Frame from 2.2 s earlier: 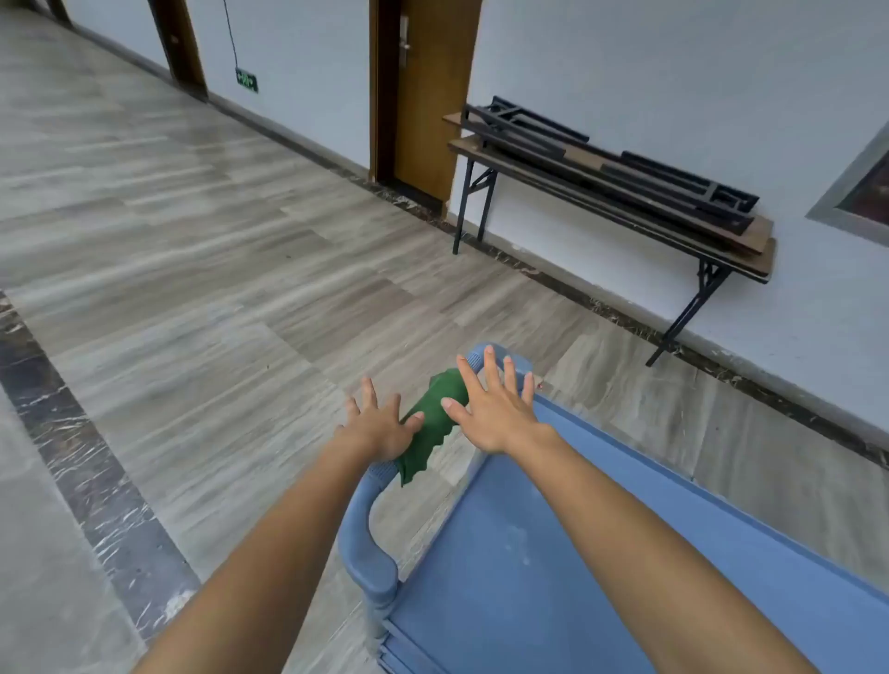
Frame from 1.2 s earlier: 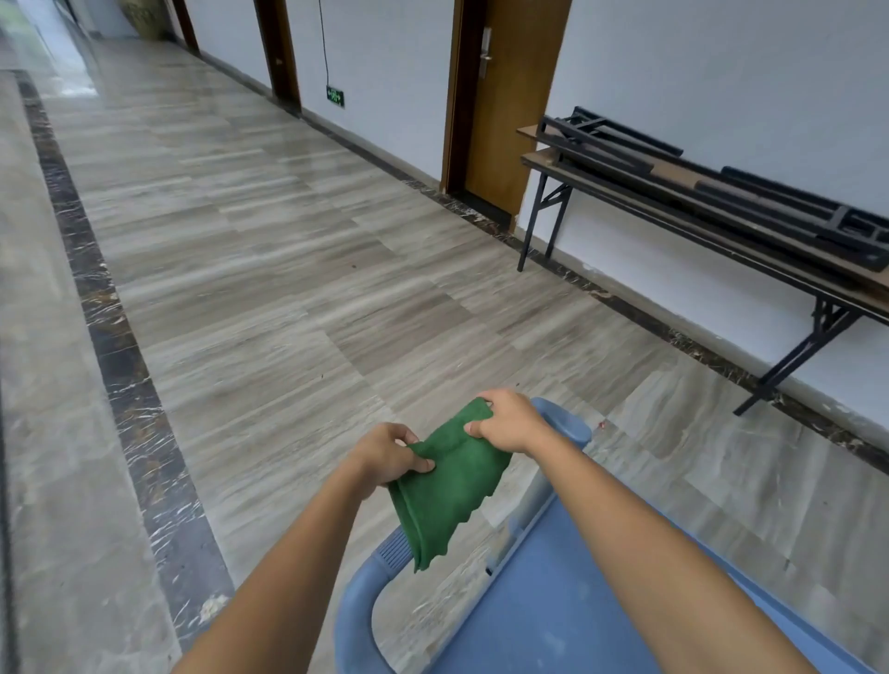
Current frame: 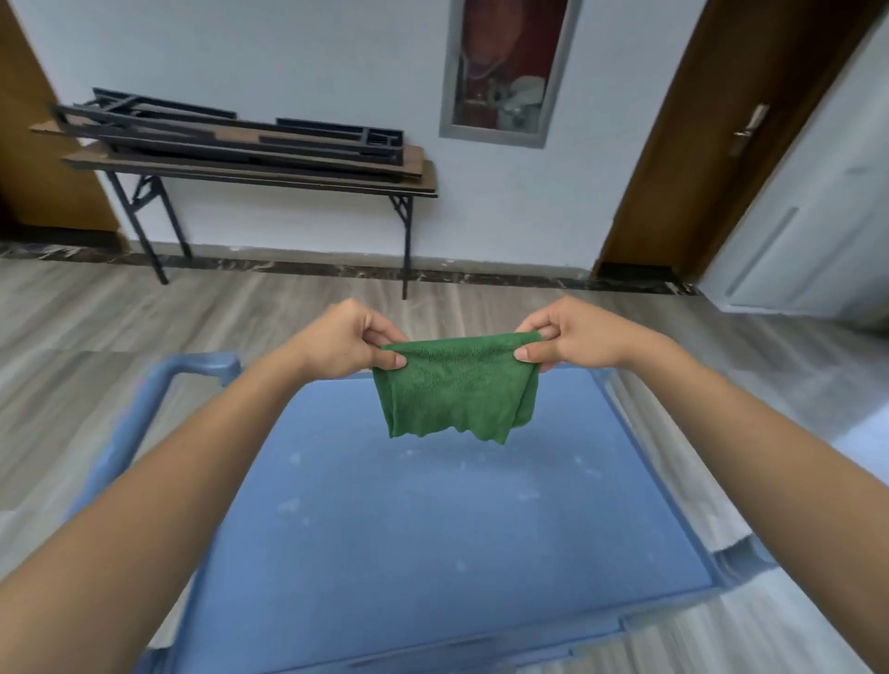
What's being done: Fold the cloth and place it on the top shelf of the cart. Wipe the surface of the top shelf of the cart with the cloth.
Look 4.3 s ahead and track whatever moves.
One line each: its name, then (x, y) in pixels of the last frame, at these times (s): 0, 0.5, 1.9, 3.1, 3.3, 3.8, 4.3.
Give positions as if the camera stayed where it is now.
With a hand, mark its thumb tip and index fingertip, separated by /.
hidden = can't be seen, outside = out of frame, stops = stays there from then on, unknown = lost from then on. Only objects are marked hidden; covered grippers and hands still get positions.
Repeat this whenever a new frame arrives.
green cloth: (457, 386) (604, 429) (575, 423) (610, 506) (626, 546) (610, 515) (538, 405)
left hand: (399, 366)/(408, 354) (556, 416)/(565, 409) (548, 386)/(537, 370) (550, 380)/(523, 364) (549, 379)/(523, 364) (542, 367)/(520, 362) (537, 368)/(516, 364)
right hand: (519, 355)/(513, 354) (657, 399)/(648, 400) (554, 407)/(560, 383) (571, 510)/(578, 464) (585, 556)/(589, 499) (569, 519)/(574, 471) (506, 401)/(516, 375)

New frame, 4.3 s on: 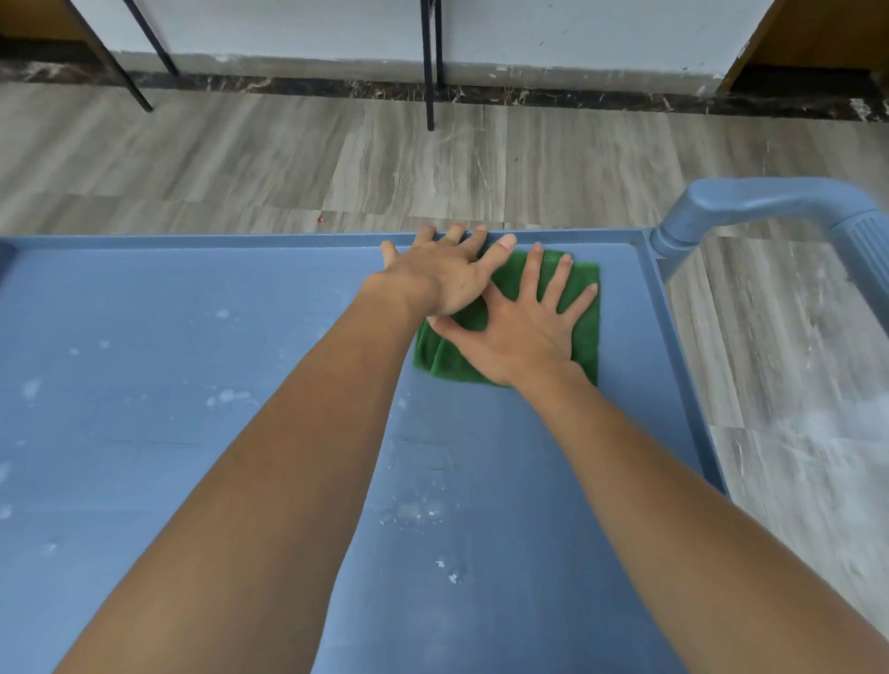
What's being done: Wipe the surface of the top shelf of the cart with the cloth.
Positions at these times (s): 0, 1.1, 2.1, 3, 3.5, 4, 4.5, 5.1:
green cloth: (510, 318) (490, 543) (415, 383) (395, 310) (391, 342) (348, 604) (347, 622) (357, 315)
left hand: (510, 242)/(486, 230) (479, 271)/(463, 230) (391, 280)/(384, 236) (272, 474)/(260, 356) (230, 528)/(242, 401) (229, 530)/(240, 401) (231, 528)/(242, 401) (244, 514)/(243, 393)
right hand: (431, 310)/(480, 253) (400, 562)/(451, 461) (336, 382)/(379, 313) (322, 309)/(370, 253) (318, 348)/(367, 287) (260, 625)/(318, 514) (259, 626)/(319, 521) (281, 315)/(333, 259)

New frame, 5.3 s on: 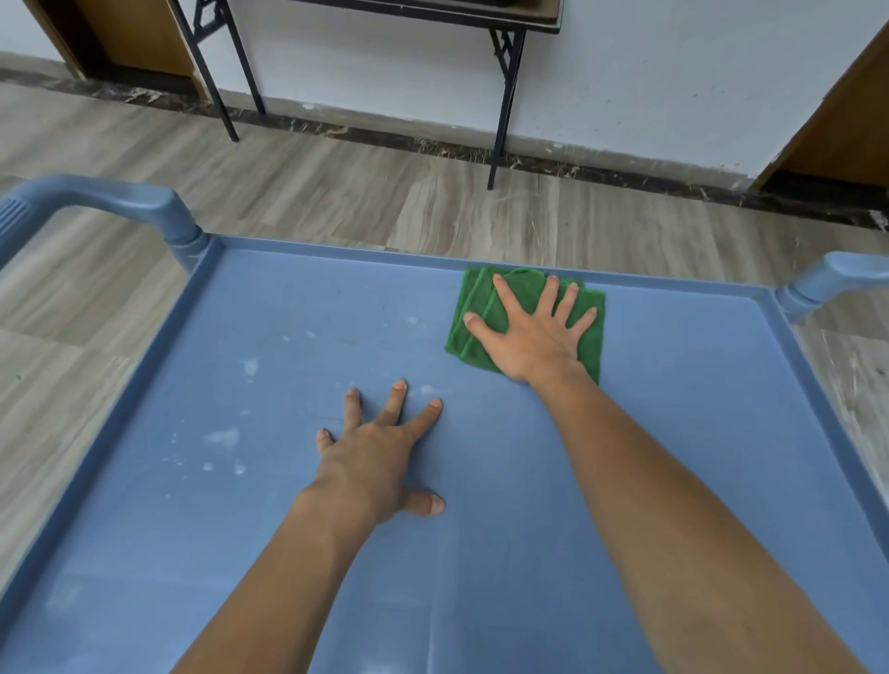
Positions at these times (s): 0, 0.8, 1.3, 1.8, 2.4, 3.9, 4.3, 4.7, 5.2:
green cloth: (526, 324) (513, 517) (506, 622) (461, 352) (457, 345) (421, 448) (397, 320) (390, 319) (363, 450)
left hand: (441, 505)/(437, 397) (403, 596)/(390, 484) (378, 591)/(380, 482) (376, 592)/(383, 486) (378, 593)/(383, 484) outside/(275, 528) outside/(259, 543) outside/(265, 534) outside/(236, 521)
right hand: (468, 314)/(503, 276) (441, 532)/(480, 455) (433, 643)/(458, 550) (403, 354)/(434, 310) (399, 351)/(430, 307) (341, 475)/(381, 397) (315, 337)/(363, 283) (304, 337)/(358, 281) (266, 521)/(315, 412)

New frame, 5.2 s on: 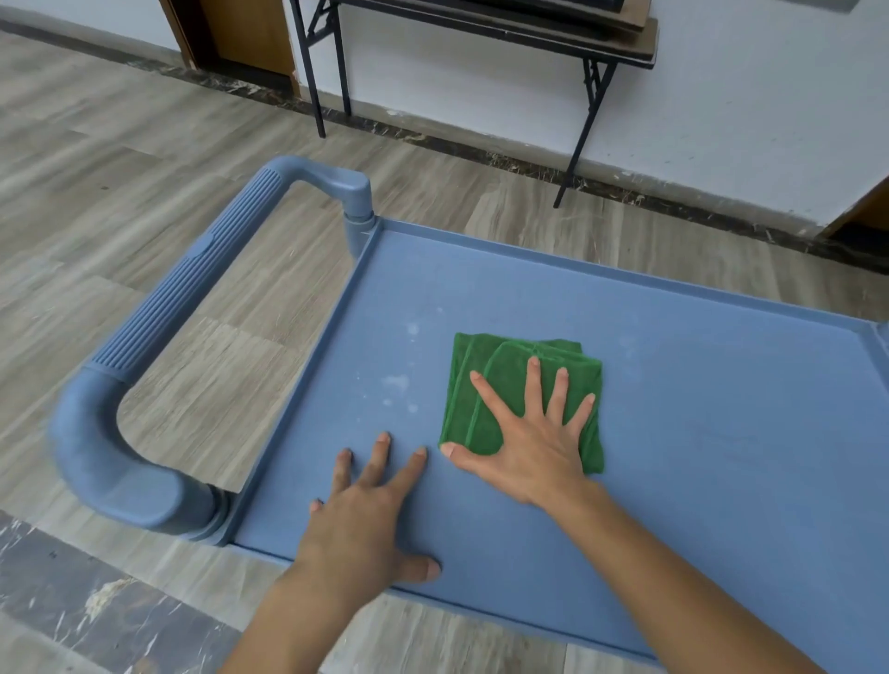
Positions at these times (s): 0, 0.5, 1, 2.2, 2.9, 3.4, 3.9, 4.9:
green cloth: (524, 403) (512, 535) (491, 481) (459, 292) (394, 470) (395, 413) (417, 272) (350, 431)
left hand: (438, 570)/(422, 443) (395, 553)/(379, 439) (382, 431)/(347, 358) (359, 320)/(327, 294) (367, 338)/(350, 283) (359, 321)/(345, 276) (359, 322)/(345, 276) (338, 293)/(333, 270)
right hand: (444, 447)/(479, 369) (463, 560)/(473, 493) (426, 475)/(463, 414) (405, 284)/(440, 252) (310, 509)/(360, 425) (323, 422)/(372, 362) (363, 266)/(390, 235) (251, 516)/(301, 435)

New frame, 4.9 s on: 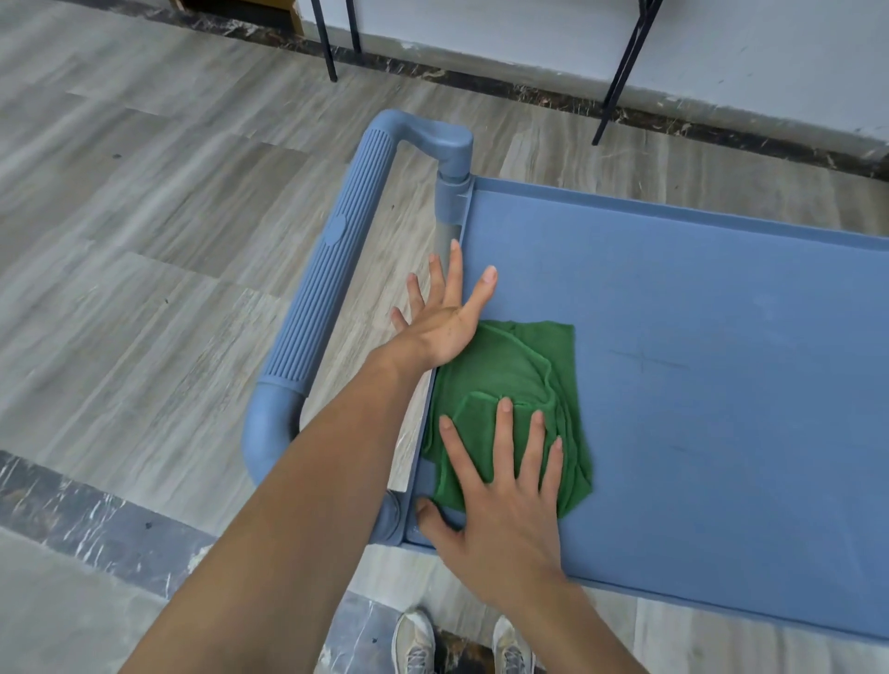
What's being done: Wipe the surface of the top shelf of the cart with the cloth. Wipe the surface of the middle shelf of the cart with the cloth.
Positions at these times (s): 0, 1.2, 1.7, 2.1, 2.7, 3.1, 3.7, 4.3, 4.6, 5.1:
green cloth: (506, 414) (491, 501) (618, 531) (887, 582) outside outside outside outside outside outside
left hand: (495, 268)/(459, 240) (499, 276)/(462, 242) (537, 364)/(521, 289) (756, 507)/(695, 409) outside/(796, 532) outside/(828, 531) outside outside outside outside
right hand: (421, 505)/(453, 420) (424, 503)/(450, 437) (565, 527)/(573, 460) (828, 571)/(819, 495) outside outside outside outside outside outside

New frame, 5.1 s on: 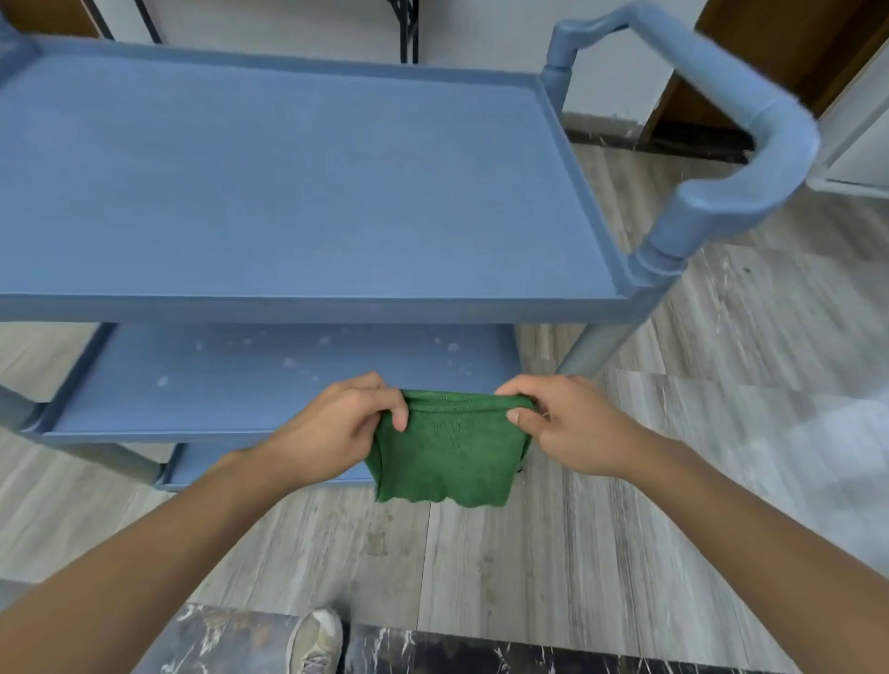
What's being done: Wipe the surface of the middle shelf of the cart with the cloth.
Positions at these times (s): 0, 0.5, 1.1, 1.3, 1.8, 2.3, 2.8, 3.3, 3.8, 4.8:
green cloth: (450, 446) (463, 331) (449, 413) (452, 409) (454, 388) (452, 326) (447, 270) (445, 260) (444, 315) (411, 282)
left hand: (368, 411)/(402, 428) (405, 345)/(419, 343) (411, 414)/(410, 408) (407, 408)/(405, 388) (412, 388)/(405, 351) (426, 390)/(414, 350) (429, 401)/(415, 380) (430, 394)/(417, 371) (426, 388)/(407, 349) (426, 385)/(402, 348)
right hand: (514, 410)/(495, 409) (506, 333)/(497, 319) (444, 407)/(452, 387) (447, 404)/(454, 381) (427, 386)/(443, 353) (428, 321)/(446, 295) (427, 263)/(447, 247) (426, 260)/(446, 242) (434, 330)/(443, 304) (412, 288)/(415, 271)

